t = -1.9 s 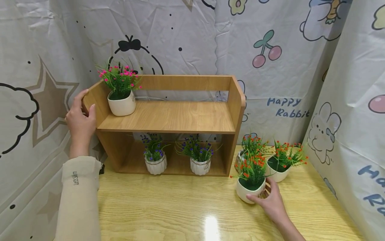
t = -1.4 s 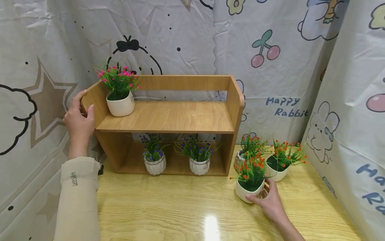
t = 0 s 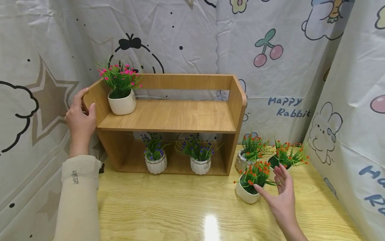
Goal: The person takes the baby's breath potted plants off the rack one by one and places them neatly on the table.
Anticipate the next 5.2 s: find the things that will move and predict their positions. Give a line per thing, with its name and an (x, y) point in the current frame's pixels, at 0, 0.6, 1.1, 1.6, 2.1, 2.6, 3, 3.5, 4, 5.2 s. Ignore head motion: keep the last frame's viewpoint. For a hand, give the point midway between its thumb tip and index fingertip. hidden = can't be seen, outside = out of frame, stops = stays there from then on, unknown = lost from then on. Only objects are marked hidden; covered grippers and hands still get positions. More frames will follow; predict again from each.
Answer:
pink-flowered plant in smooth white pot: (122, 92) (122, 92) (122, 92) (122, 92) (122, 92) (121, 91) (119, 94) (116, 97) (114, 98) (121, 100)
right hand: (265, 172) (222, 146) (170, 114) (146, 100) (135, 100) (129, 101) (128, 102) (125, 104) (124, 104) (129, 106)

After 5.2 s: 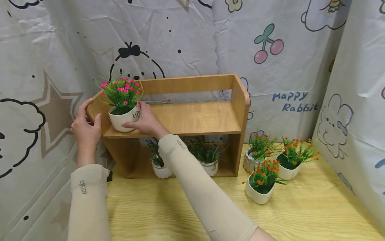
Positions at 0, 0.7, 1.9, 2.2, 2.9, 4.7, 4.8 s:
pink-flowered plant in smooth white pot: (123, 106) (133, 111) (174, 132) (191, 138) (247, 159) (315, 176) (313, 177)
right hand: (132, 112) (142, 117) (182, 138) (198, 146) (248, 172) (314, 185) (319, 186)

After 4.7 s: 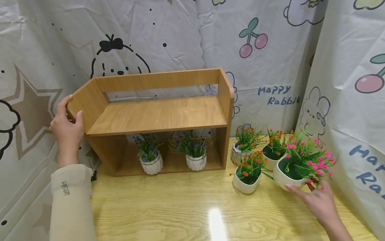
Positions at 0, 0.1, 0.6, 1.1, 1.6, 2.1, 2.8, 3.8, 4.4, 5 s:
pink-flowered plant in smooth white pot: (297, 166) (295, 167) (288, 172) (286, 173) stops
right hand: (296, 174) (300, 175) (295, 179) (289, 177) (288, 180) (288, 180) (284, 179) (296, 165) (243, 153) (208, 149)

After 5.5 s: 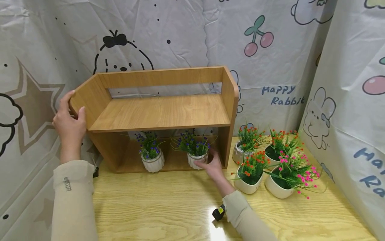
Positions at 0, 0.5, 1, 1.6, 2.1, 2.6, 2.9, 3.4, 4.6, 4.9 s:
purple-flowered plant in ribbed white pot: (197, 152) (197, 152) (197, 153) (196, 156) (194, 162) (200, 170) (213, 177) (238, 191) (289, 203) (293, 203)
right hand: (202, 153) (200, 154) (199, 154) (199, 156) (198, 162) (204, 171) (214, 179) (234, 192) (288, 203) (293, 202)

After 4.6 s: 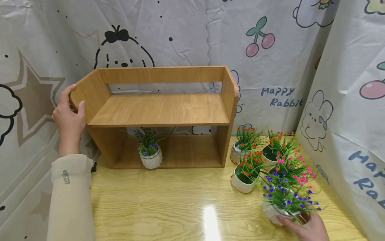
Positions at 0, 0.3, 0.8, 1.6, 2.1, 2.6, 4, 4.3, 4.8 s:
purple-flowered plant in ribbed white pot: (284, 203) (288, 202) (291, 202) stops
right hand: (283, 203) (287, 202) (292, 204) (293, 204) (292, 204) (293, 202) (280, 175) (227, 163) (177, 153)

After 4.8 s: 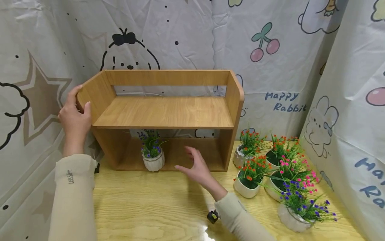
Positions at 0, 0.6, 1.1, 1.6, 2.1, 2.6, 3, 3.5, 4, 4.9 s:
purple-flowered plant in ribbed white pot: (153, 153) (153, 153) (153, 154) (154, 154) (160, 155) (169, 160) (179, 165) (193, 176) (219, 190) (254, 203)
right hand: (181, 155) (163, 151) (158, 154) (157, 154) (163, 156) (170, 160) (178, 166) (193, 177) (219, 191) (253, 204)

